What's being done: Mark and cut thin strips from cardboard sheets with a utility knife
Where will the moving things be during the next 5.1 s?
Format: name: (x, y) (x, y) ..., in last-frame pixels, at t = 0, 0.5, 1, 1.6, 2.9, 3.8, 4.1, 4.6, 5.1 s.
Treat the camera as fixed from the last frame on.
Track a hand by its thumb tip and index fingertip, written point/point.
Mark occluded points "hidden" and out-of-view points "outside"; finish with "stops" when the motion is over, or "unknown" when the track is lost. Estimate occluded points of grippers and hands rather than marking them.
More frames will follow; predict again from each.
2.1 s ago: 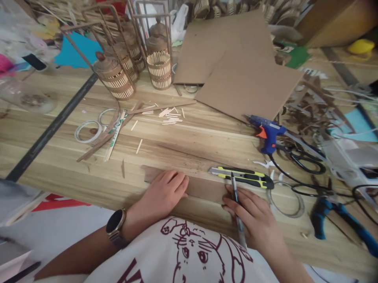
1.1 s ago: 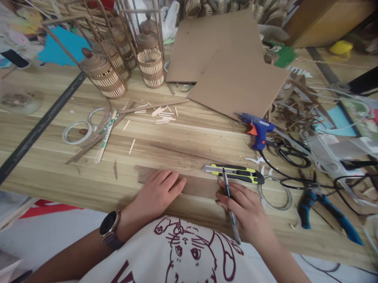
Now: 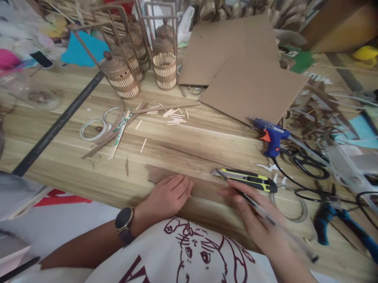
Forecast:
black and clear pen: (263, 212) (203, 176) (200, 176) (192, 168) (242, 211) (242, 213) (244, 214) (206, 169) (187, 162)
wide cardboard strip: (208, 190) (208, 190) (208, 190) (208, 190) (208, 190) (208, 191) (208, 191) (229, 197) (229, 197)
right hand: (232, 194)/(223, 184) (193, 175)/(187, 173) (193, 175)/(188, 173) (179, 168)/(174, 169) (229, 206)/(225, 201) (230, 208)/(223, 202) (236, 209)/(225, 200) (190, 168)/(183, 169) (172, 163)/(169, 166)

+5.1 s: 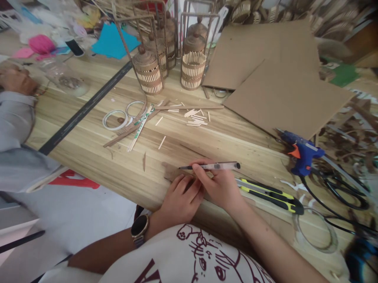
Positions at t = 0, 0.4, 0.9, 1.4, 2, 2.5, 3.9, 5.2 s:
black and clear pen: (210, 167) (208, 166) (207, 167) (227, 174) (267, 194) (284, 206) (313, 274) (225, 135)
yellow and black utility knife: (268, 194) (268, 194) (268, 194) (268, 194) (268, 194) (268, 194) (268, 194) (252, 184)
wide cardboard strip: (251, 211) (251, 211) (251, 211) (251, 211) (251, 211) (251, 211) (233, 220) (225, 132)
narrow tapered cardboard strip: hidden hidden hidden hidden (203, 181) (203, 181) (203, 181) (211, 184)
left hand: (201, 195)/(205, 186) (201, 194)/(204, 187) (201, 194)/(204, 187) (200, 194)/(203, 186) (200, 195)/(206, 188) (195, 196)/(213, 190) (179, 197)/(196, 196) (172, 169)/(178, 163)
right hand: (194, 165)/(190, 167) (193, 164)/(188, 168) (193, 165)/(187, 169) (211, 172)/(205, 178) (242, 189)/(237, 197) (259, 198)/(249, 204) (282, 251)/(287, 258) (257, 192)/(252, 179)

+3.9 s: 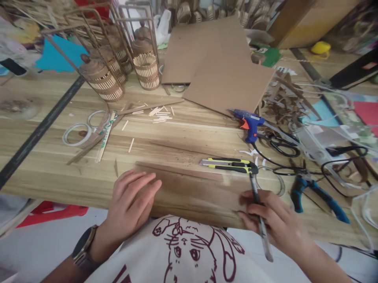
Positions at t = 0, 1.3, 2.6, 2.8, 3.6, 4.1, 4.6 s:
black and clear pen: (260, 214) (189, 125) stops
yellow and black utility knife: (230, 164) (221, 160) (214, 164) (216, 164) (213, 167) (191, 172) (179, 168)
wide cardboard strip: (200, 194) (188, 122) stops
narrow tapered cardboard strip: (180, 171) (185, 170) (187, 177) (184, 172) (159, 168) stops
left hand: (149, 189)/(162, 183) (145, 167)/(151, 160) (150, 164)/(155, 161) (147, 155)/(154, 151) (168, 141)/(166, 125) stops
right hand: (244, 206)/(246, 210) (222, 166)/(219, 156) (205, 156)/(202, 163) (207, 158)/(203, 164) (201, 160)/(200, 165) (178, 172)/(185, 177) (176, 171)/(178, 174)

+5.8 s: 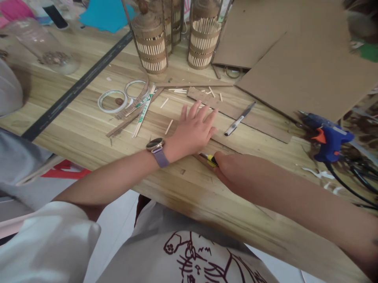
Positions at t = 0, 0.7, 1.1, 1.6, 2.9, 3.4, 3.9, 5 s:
yellow and black utility knife: (213, 161) (211, 160) (212, 161) (213, 164) (222, 170) (213, 162) (214, 165) (231, 181)
right hand: (225, 170)/(223, 174) (236, 175)/(223, 175) (238, 178)/(222, 176) (242, 182)/(223, 175) (245, 185)/(228, 178) (240, 180)/(223, 171) (229, 187)/(214, 166) (262, 202)/(243, 194)

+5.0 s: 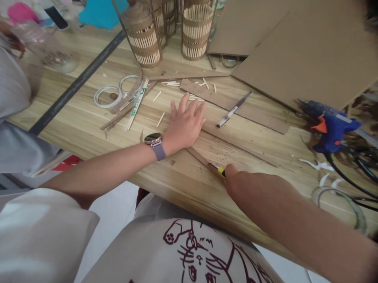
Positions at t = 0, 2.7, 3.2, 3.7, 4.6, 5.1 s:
yellow and black utility knife: (223, 172) (261, 209) (272, 220) (259, 207) (236, 185) (249, 197)
left hand: (200, 121)/(206, 105) (220, 147)/(225, 124) (218, 147)/(225, 124) (218, 148)/(226, 124) (222, 149)/(225, 126) (219, 147)/(224, 125)
right hand: (252, 193)/(234, 185) (293, 231)/(275, 225) (303, 243)/(283, 233) unknown

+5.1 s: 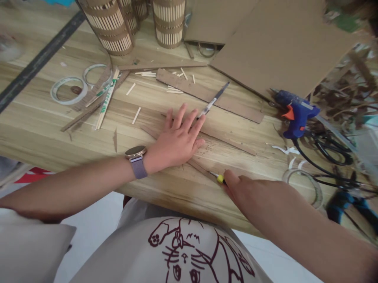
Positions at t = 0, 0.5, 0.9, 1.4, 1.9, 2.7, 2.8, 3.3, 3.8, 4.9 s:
yellow and black utility knife: (230, 187) (243, 197) (249, 202) (273, 206) (268, 202) (267, 212) (272, 218) (263, 218) (256, 212) (204, 174)
narrow tapered cardboard strip: (192, 163) (192, 163) (192, 163) (192, 167) (172, 171) (199, 154) (214, 164) (210, 168) (210, 172) (188, 169)
left hand: (200, 141)/(203, 117) (201, 140)/(203, 117) (200, 140)/(202, 117) (208, 146)/(209, 128) (202, 175)/(200, 177) (177, 171)/(183, 164) (190, 174)/(189, 176) (197, 163)/(204, 167) (196, 169)/(200, 170) (194, 143)/(201, 127)

